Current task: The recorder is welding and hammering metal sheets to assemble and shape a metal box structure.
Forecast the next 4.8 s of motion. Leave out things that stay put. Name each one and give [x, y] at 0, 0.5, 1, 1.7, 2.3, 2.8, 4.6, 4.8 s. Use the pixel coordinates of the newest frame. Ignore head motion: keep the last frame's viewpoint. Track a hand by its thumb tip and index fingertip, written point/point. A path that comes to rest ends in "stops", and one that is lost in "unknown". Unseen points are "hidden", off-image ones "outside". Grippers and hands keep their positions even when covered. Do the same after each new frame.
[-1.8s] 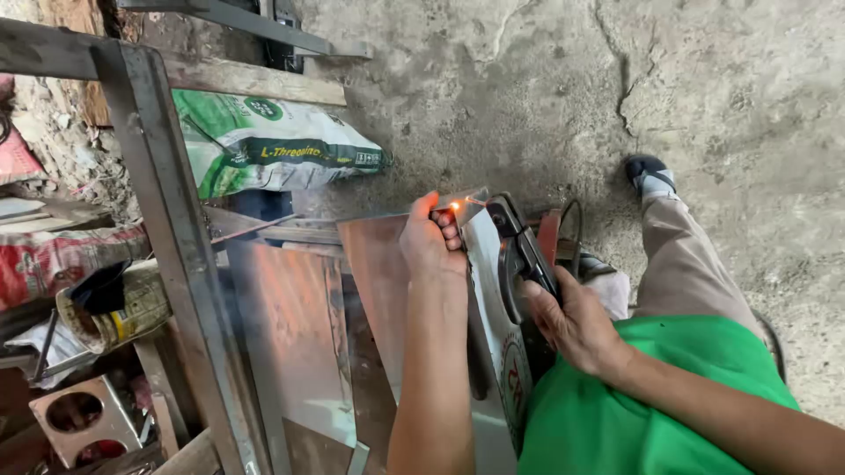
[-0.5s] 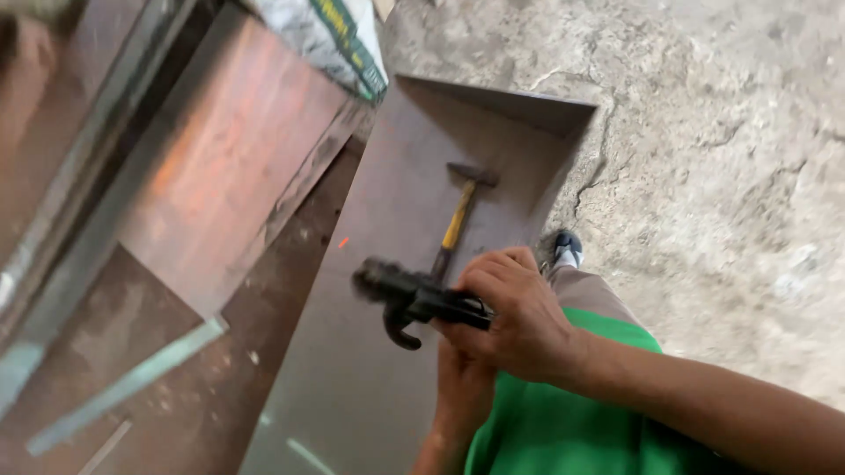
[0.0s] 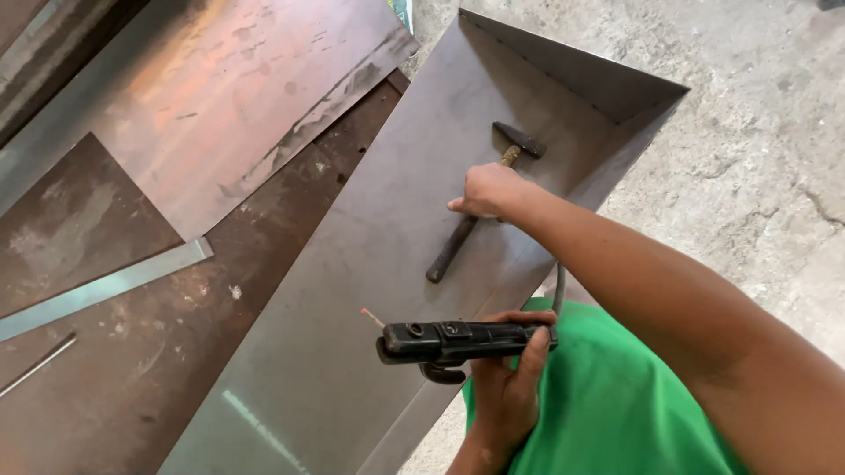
black welding electrode holder: [462, 340] [489, 342] [514, 233] [516, 229] [509, 226] [501, 227] [488, 208] [490, 209]
hammer with yellow and black handle: [481, 202] [593, 140] [777, 104] [760, 116] [725, 126] [711, 126] hidden hidden
left hand: [541, 337]/[534, 316] [551, 312]/[558, 300] [563, 228]/[568, 255] [561, 223]/[561, 248] [558, 224]/[558, 252] [553, 223]/[549, 250] [540, 227]/[538, 257] [542, 230]/[540, 260]
right hand: [455, 207]/[486, 206] [594, 124]/[570, 107] [807, 109]/[780, 85] [777, 107]/[750, 91] [733, 115]/[714, 102] [701, 142]/[694, 98] unknown

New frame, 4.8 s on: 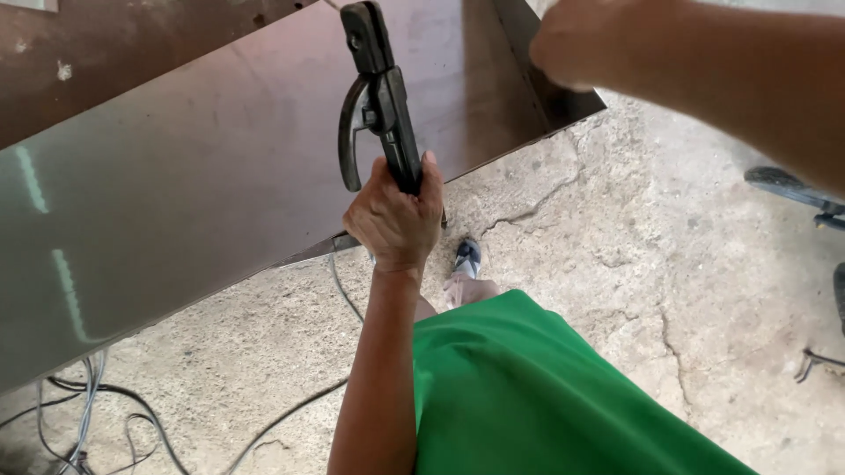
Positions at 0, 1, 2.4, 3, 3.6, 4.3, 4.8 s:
black welding electrode holder: [385, 100] [382, 107] [384, 119] [376, 123] [365, 121] [368, 115] [375, 102]
hammer with yellow and black handle: hidden [625, 23] [666, 176] [635, 112] [617, 102] [586, 191] [634, 196]

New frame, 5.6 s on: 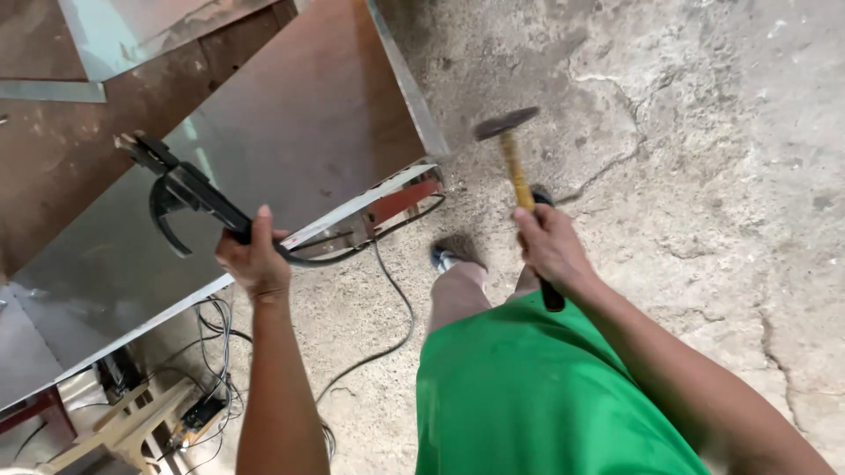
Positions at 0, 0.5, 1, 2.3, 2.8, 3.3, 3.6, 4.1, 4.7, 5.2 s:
black welding electrode holder: [195, 189] [193, 188] [192, 190] [211, 189] [214, 189] [220, 187] [223, 172] [135, 330] outside outside
hammer with yellow and black handle: [526, 205] [504, 186] [487, 156] [442, 62] [415, 31] [420, 15] [485, 23] [370, 178] [279, 302] outside
left hand: [263, 200]/[272, 226] [256, 194]/[265, 222] [256, 206]/[267, 234] [259, 209]/[262, 244] [265, 209]/[262, 244] [269, 208]/[267, 240] [267, 207]/[275, 219] [158, 394]/[220, 333] [178, 468]/[185, 468] outside
right hand: [519, 211]/[513, 230] [500, 184]/[496, 200] [480, 155]/[480, 173] [442, 51]/[443, 74] [413, 20]/[411, 45] [411, 4]/[414, 30] [482, 27]/[483, 38] unknown

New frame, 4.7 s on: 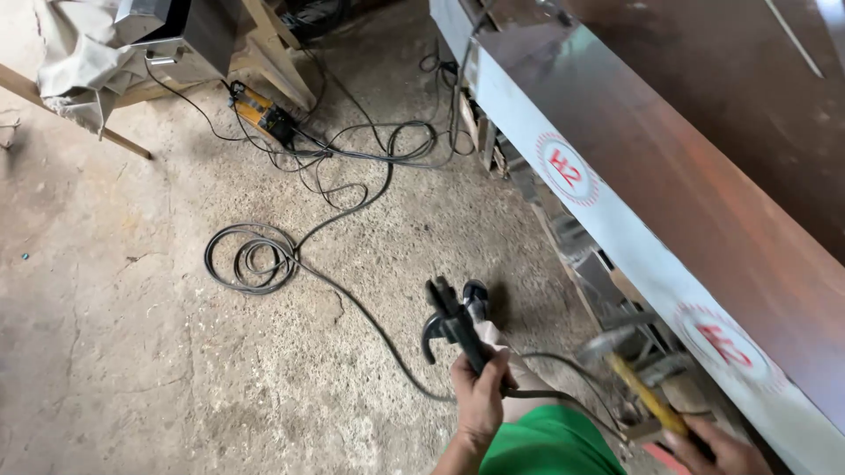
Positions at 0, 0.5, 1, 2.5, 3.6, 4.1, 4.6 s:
black welding electrode holder: [458, 327] [341, 181] [296, 138] [459, 53] [468, 18] [463, 36] [462, 48]
hammer with yellow and black handle: [667, 416] [553, 104] outside [569, 78] [557, 110] [547, 55] outside
left hand: [504, 356]/[504, 366] [379, 194]/[384, 205] [323, 149]/[326, 149] [501, 56]/[482, 52] [518, 20]/[501, 50] [508, 47]/[498, 66] [507, 51]/[478, 50]
right hand: [674, 447]/[679, 424] [569, 123]/[566, 90] outside/[511, 3] [563, 74]/[547, 73] [553, 102]/[545, 109] [544, 60]/[533, 52] outside

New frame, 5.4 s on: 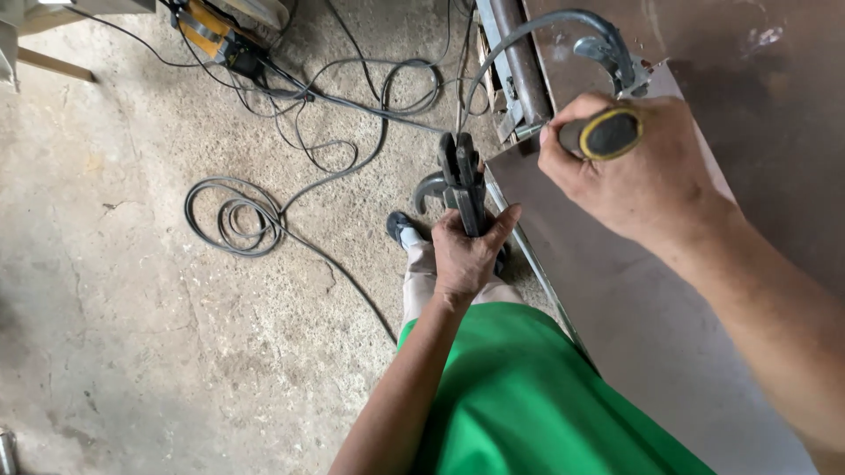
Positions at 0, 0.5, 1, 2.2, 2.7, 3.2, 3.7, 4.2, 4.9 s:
black welding electrode holder: [466, 186] [466, 187] [459, 187] [466, 210] [467, 215] [470, 213] [465, 213] [468, 184] [461, 206]
hammer with yellow and black handle: [576, 137] [592, 143] [602, 142] [594, 141] [593, 145] [607, 136] [591, 147] [600, 161] [598, 136]
left hand: [515, 214]/[491, 240] [514, 215]/[491, 241] [515, 212]/[508, 213] [532, 235]/[520, 241] [530, 239]/[512, 219] [532, 238]/[510, 218] [527, 239]/[503, 219] [524, 198]/[506, 234] [530, 225]/[520, 224]
right hand: [552, 131]/[570, 134] [560, 136]/[574, 137] [571, 143]/[582, 144] [597, 114]/[592, 131] [599, 120]/[589, 140] [633, 110]/[625, 115] [596, 125]/[591, 141] [600, 146]/[598, 157] [596, 115]/[592, 119]

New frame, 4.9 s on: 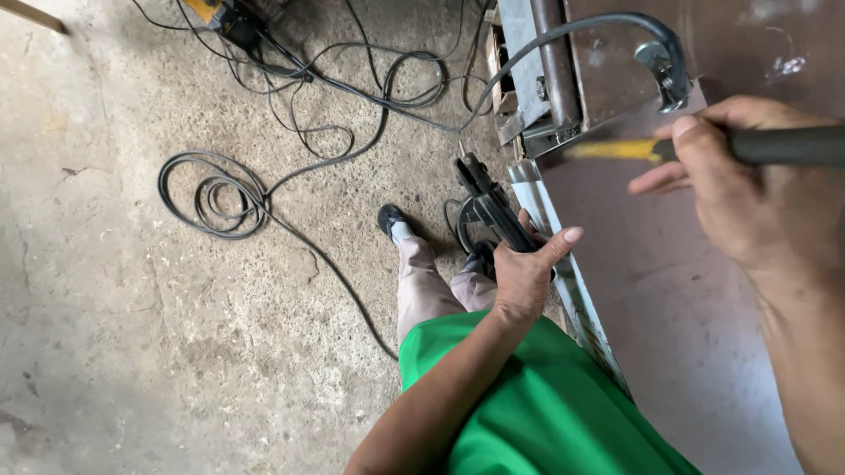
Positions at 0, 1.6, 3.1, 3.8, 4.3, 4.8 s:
black welding electrode holder: [495, 207] [492, 224] [499, 224] [516, 174] [429, 231] [432, 176]
hammer with yellow and black handle: [680, 149] [587, 85] hidden hidden [834, 216] [834, 216]
left hand: [569, 234]/[552, 231] [560, 245]/[540, 245] [564, 238]/[538, 232] [595, 205]/[566, 230] [485, 235]/[486, 248] [476, 190]/[468, 212]
right hand: [683, 127]/[673, 131] [584, 82]/[571, 68] unknown

